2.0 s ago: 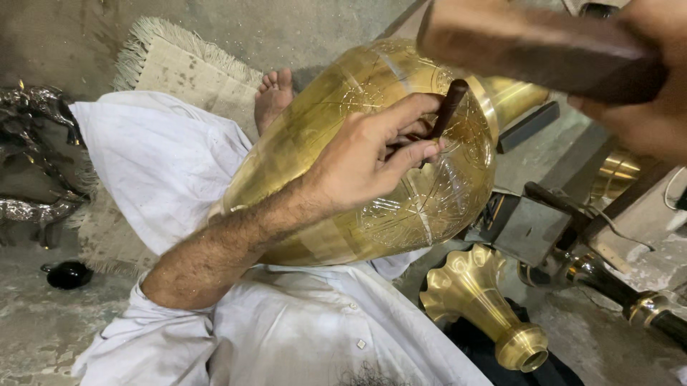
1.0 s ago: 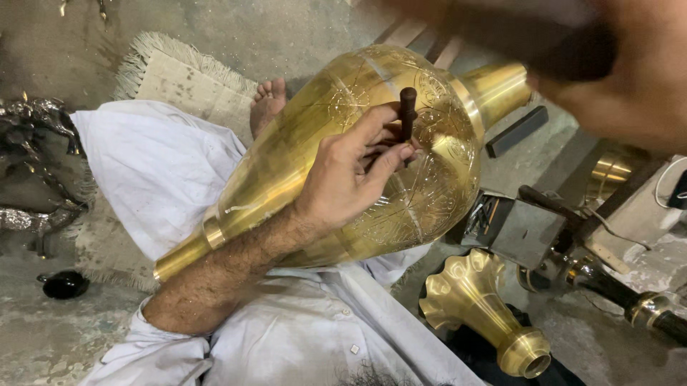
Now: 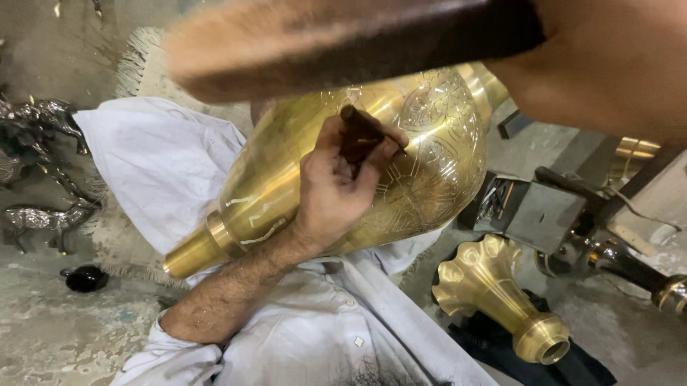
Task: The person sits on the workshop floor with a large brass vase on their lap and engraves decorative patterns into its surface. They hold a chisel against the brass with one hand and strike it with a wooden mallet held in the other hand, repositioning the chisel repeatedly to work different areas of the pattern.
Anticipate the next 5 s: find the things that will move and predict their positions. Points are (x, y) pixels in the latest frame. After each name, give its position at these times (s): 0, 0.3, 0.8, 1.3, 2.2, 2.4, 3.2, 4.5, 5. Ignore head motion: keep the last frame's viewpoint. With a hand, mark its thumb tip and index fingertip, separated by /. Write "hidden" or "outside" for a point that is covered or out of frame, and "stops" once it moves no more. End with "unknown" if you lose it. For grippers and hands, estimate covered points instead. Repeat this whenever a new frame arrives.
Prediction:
dark metal chisel: (370, 128) (371, 123) (372, 127) (369, 125) (387, 116) (395, 112) (438, 109) (450, 139) (442, 141)
wooden block mallet: (360, 45) (373, 50) (394, 58) (339, 43) (414, 9) (447, 27) (514, 68) (539, 117) (579, 125)
large engraved brass vase: (354, 166) (361, 154) (355, 163) (349, 164) (352, 163) (352, 164) (359, 159) (359, 156) (364, 149)
left hand: (385, 150)/(376, 128) (382, 147)/(373, 118) (381, 148)/(372, 126) (385, 144)/(371, 127) (392, 145)/(382, 115) (396, 140)/(392, 110) (429, 138)/(438, 110) (433, 163)/(458, 131) (426, 165)/(447, 128)
right hand: (468, 65)/(482, 27) (480, 64)/(484, 39) (507, 47)/(459, 13) (460, 46)/(443, 22) (487, 55)/(473, 8) (514, 65)/(504, 31) (574, 105)/(583, 61) (551, 149)/(575, 127) (548, 150)/(558, 121)

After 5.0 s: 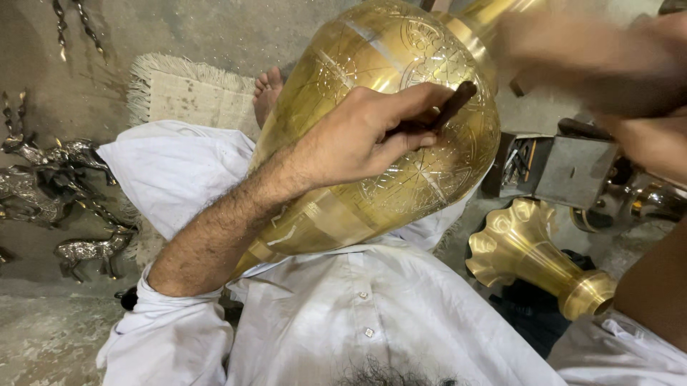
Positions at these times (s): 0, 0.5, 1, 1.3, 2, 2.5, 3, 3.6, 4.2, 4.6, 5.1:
dark metal chisel: (449, 110) (357, 75) (346, 112) (348, 115) (358, 93) (370, 78) (391, 70) (419, 65) (444, 69) (455, 82) (466, 92)
wooden block mallet: (596, 66) (518, 79) outside (323, 62) (347, 18) outside outside outside outside (548, 35) (615, 21)
large engraved brass vase: (370, 134) (368, 136) (365, 146) (366, 149) (362, 149) (357, 149) (359, 143) stops
left hand: (435, 139)/(451, 97) (369, 102)/(363, 71) (370, 118)/(348, 106) (367, 121)/(345, 111) (374, 108)/(362, 92) (383, 103)/(374, 87) (397, 101)/(390, 67) (415, 99)/(421, 59) (432, 106)/(447, 59) (437, 113)/(464, 70) (443, 122)/(478, 75)
right hand: (566, 99)/(572, 66) (574, 116)/(585, 74) outside (438, 31)/(447, 19) outside outside unknown

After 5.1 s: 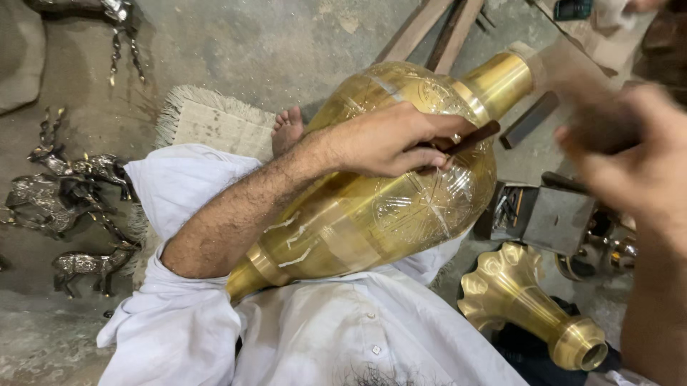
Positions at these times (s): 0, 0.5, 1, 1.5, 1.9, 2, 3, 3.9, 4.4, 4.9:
dark metal chisel: (469, 142) (449, 131) (417, 130) (388, 148) (379, 159) (382, 161) (395, 154) (397, 122) (434, 130) (443, 141)
wooden block mallet: (588, 96) (642, 65) (579, 40) (420, 85) (343, 74) (382, 110) (383, 115) (551, 150) (597, 117) (531, 115)
large engraved brass vase: (376, 177) (378, 175) (375, 174) (372, 178) (372, 180) (374, 180) (373, 181) (381, 176) (389, 165) (390, 163)
left hand: (448, 165)/(479, 129) (434, 159)/(452, 123) (412, 157)/(413, 127) (395, 169)/(386, 145) (393, 175)/(378, 158) (393, 176)/(381, 161) (395, 180)/(393, 160) (400, 148)/(401, 117) (427, 159)/(437, 112) (429, 169)/(439, 129)
right hand: (563, 144)/(585, 131) (560, 123)/(586, 110) (517, 93)/(515, 51) (515, 85)/(480, 62) (442, 73)/(442, 56) (471, 73)/(449, 62) (479, 87)/(456, 60) (522, 196)/(539, 179) (540, 169)/(554, 140) (542, 169)/(552, 141)

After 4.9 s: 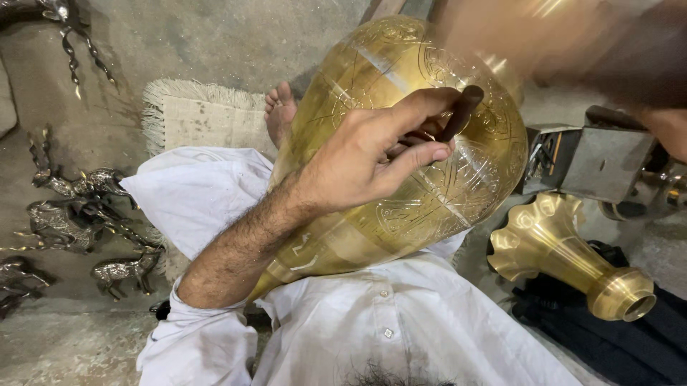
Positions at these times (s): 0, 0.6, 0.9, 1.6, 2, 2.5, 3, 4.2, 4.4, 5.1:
dark metal chisel: (457, 118) (478, 127) (478, 132) (440, 139) (415, 138) (436, 104) (495, 158) (497, 153) (492, 156) (480, 133)
wooden block mallet: (574, 48) (679, 90) (610, 98) (574, 108) (549, 35) (605, 120) (641, 227) (620, 217) (660, 194) outside
left hand: (442, 154)/(452, 104) (456, 161)/(483, 107) (459, 165)/(485, 116) (437, 166)/(456, 119) (415, 166)/(410, 122) (425, 136)/(444, 89) (456, 174)/(527, 154) (458, 170)/(518, 144) (454, 173)/(516, 148) (452, 156)/(501, 116)
right hand: (588, 118)/(602, 79) (600, 129)/(613, 93) (605, 136)/(619, 100) (611, 124)/(623, 82) (613, 116)/(602, 62) (538, 183)/(568, 167) (568, 211)/(608, 209) (622, 203)/(657, 185) (586, 190)/(630, 172) (623, 144)/(656, 118)

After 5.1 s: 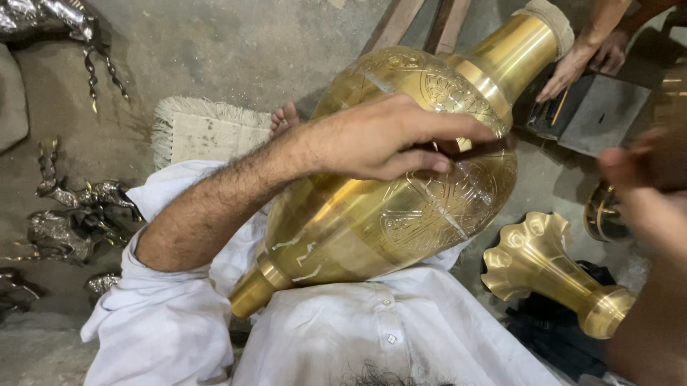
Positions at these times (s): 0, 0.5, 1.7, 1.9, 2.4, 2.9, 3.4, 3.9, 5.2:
dark metal chisel: (474, 151) (450, 124) (390, 136) (403, 125) (436, 126) (466, 134) (479, 183) (462, 219) (451, 135)
wooden block mallet: (660, 161) (672, 57) (399, 20) (454, 15) (649, 66) (592, 104) (565, 189) (590, 302) (656, 87)
left hand: (449, 172)/(493, 136) (434, 154)/(451, 106) (401, 157)/(387, 128) (407, 153)/(401, 116) (428, 156)/(438, 106) (444, 163)/(471, 119) (449, 191)/(501, 173) (433, 210)/(467, 222) (437, 166)/(455, 126)
right hand: (602, 166)/(630, 143) (582, 124)/(601, 122) (515, 64)/(500, 21) (530, 65)/(516, 26) (574, 107)/(587, 87) (570, 143)/(599, 114) (559, 186)/(588, 182) (542, 216)/(573, 224) (583, 137)/(601, 143)

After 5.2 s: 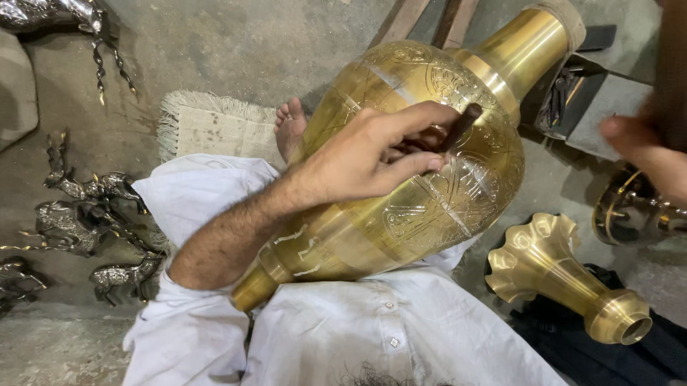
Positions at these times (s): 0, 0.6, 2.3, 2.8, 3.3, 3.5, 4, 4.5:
dark metal chisel: (456, 131) (397, 145) (398, 135) (389, 125) (402, 110) (414, 101) (460, 99) (488, 124)
wooden block mallet: (670, 86) (466, 74) (435, 62) (420, 14) outside outside (538, 53) (632, 107)
left hand: (442, 162)/(461, 122) (412, 168)/(400, 142) (408, 151)/(392, 138) (402, 145)/(387, 131) (411, 136)/(405, 103) (418, 130)/(417, 86) (445, 133)/(464, 87) (462, 151)/(500, 109)
right hand: (592, 137)/(611, 143) (564, 76)/(538, 44) (565, 43)/(532, 24) (507, 61)/(504, 13) (517, 44)/(517, 15) (538, 42)/(542, 2) (565, 102)/(600, 55) (557, 151)/(584, 141)

